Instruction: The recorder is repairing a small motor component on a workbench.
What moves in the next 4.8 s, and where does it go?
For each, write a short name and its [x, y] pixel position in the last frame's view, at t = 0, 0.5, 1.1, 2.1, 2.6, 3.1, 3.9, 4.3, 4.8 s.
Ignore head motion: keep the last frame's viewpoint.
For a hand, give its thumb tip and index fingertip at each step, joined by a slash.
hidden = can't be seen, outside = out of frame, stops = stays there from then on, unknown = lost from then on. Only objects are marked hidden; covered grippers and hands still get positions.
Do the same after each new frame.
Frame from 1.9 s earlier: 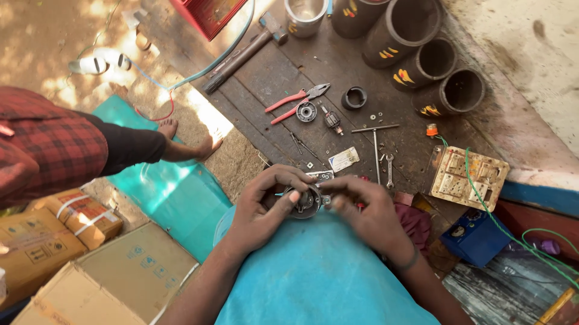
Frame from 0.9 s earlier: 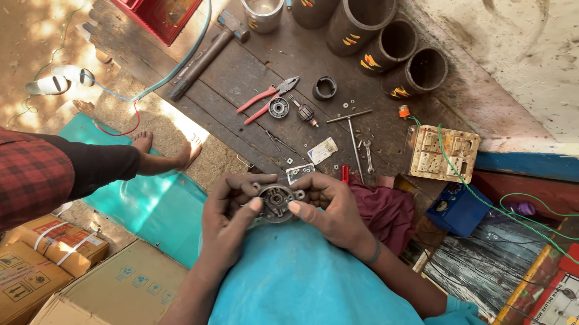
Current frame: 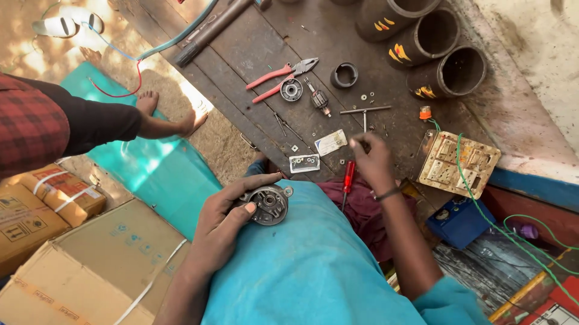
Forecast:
round metal motor end cap: [268, 205] [262, 194] [259, 191] [280, 234] [227, 202] [204, 241] [198, 265] [267, 256] [272, 256]
small square insulator bushing: [342, 162] hidden hidden [373, 242] hidden hidden hidden hidden hidden
flat square washer: [294, 148] [294, 148] [294, 148] [294, 148] [294, 148] [305, 140] hidden hidden hidden
left hand: [254, 206]/[275, 178] [242, 200]/[261, 169] [243, 199]/[257, 165] [267, 246]/[285, 196] [209, 216]/[222, 175] [184, 264]/[196, 206] [209, 287]/[179, 235] [256, 308]/[229, 255] [260, 304]/[237, 252]
right hand: [351, 143]/[350, 141] [340, 156]/[345, 154] [337, 156]/[341, 150] [381, 225]/[380, 219] [330, 156]/[330, 150] [305, 141]/[319, 136] [313, 188]/[315, 190] [303, 282]/[284, 271] [303, 277]/[285, 257]

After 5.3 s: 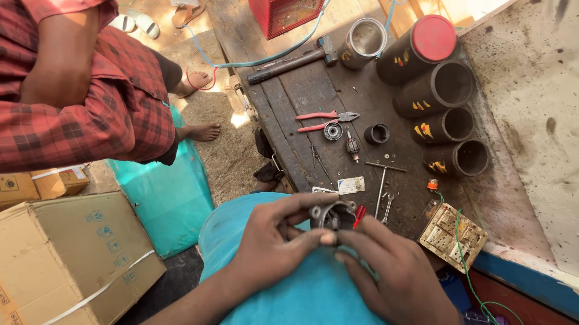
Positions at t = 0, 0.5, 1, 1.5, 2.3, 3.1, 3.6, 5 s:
round metal motor end cap: [335, 218] [320, 210] [320, 210] [319, 216] [326, 216] [336, 216] [328, 216] [300, 213]
small square insulator bushing: hidden hidden [354, 199] [353, 201] [374, 199] stops
left hand: [330, 235]/[332, 197] [328, 196]/[316, 197] [321, 203]/[319, 190] [312, 218]/[323, 206] [318, 207]/[326, 197] [353, 206]/[341, 213] [347, 212]/[349, 209] [292, 207]/[311, 194]
right hand: [342, 262]/[340, 236] [333, 227]/[323, 219] [352, 205]/[347, 200] [343, 204]/[346, 202] [373, 212]/[372, 212] [378, 215]/[373, 214] [377, 227]/[370, 226] [365, 215]/[353, 209]

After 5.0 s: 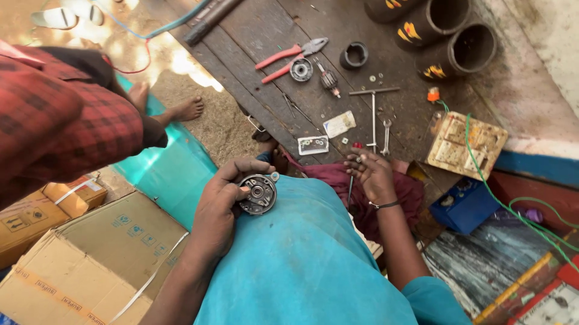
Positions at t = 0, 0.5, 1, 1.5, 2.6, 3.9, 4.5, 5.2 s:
round metal motor end cap: [257, 194] [268, 185] [270, 186] [282, 188] [290, 185] [297, 197] [277, 184] [283, 184]
red-handled screwdriver: [354, 167] [356, 160] [371, 176] [369, 172] [348, 191] hidden hidden hidden
small square insulator bushing: [345, 141] [345, 141] [345, 141] [345, 141] [345, 141] hidden [344, 170] [335, 173]
carbon brush with terminal bolt: hidden hidden hidden hidden hidden [340, 201] [312, 169] [314, 168]
left hand: [244, 192]/[267, 168] [256, 184]/[278, 161] [258, 185]/[280, 163] [270, 185]/[294, 164] [281, 181]/[305, 162] [328, 210]/[332, 191] [301, 175]/[303, 170] [304, 169]/[308, 162]
right hand: [366, 154]/[352, 151] [349, 176]/[355, 179] [362, 187]/[363, 191] [359, 181]/[366, 192] [346, 196]/[357, 200] [339, 199]/[344, 193] [351, 174]/[331, 156] [335, 182]/[330, 168]

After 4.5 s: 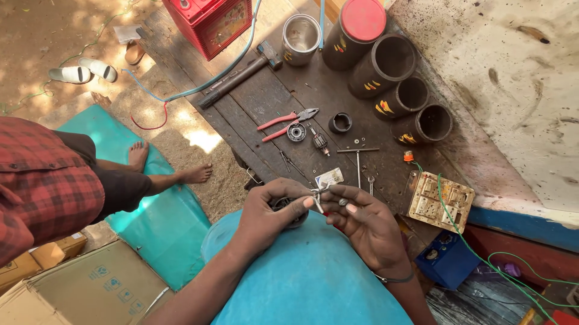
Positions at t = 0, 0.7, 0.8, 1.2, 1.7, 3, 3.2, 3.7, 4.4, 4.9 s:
round metal motor end cap: [288, 211] [292, 211] [292, 212] [300, 218] [302, 223] [294, 219] [295, 221] [297, 219] [299, 222] [297, 228]
small square insulator bushing: [343, 202] [335, 208] hidden hidden hidden hidden hidden [333, 221] stops
carbon brush with terminal bolt: [318, 199] [319, 199] [324, 202] [329, 205] [330, 206] [331, 212] [330, 213] [335, 212] [335, 210] [342, 205]
left hand: [309, 203]/[310, 200] [312, 197]/[314, 192] [313, 199]/[316, 192] [318, 205]/[321, 199] [321, 209]/[324, 203] [322, 222]/[320, 213] [324, 225]/[323, 213] [326, 217]/[324, 207] [329, 218]/[327, 213] [328, 226]/[332, 209]
right hand: [351, 203]/[333, 189] [337, 211]/[331, 200] [338, 213]/[332, 201] [337, 216]/[337, 203] [339, 215]/[343, 202] [336, 218]/[338, 207] [334, 219]/[336, 210] [341, 217]/[340, 206] [339, 217]/[340, 210] [347, 218]/[345, 206]

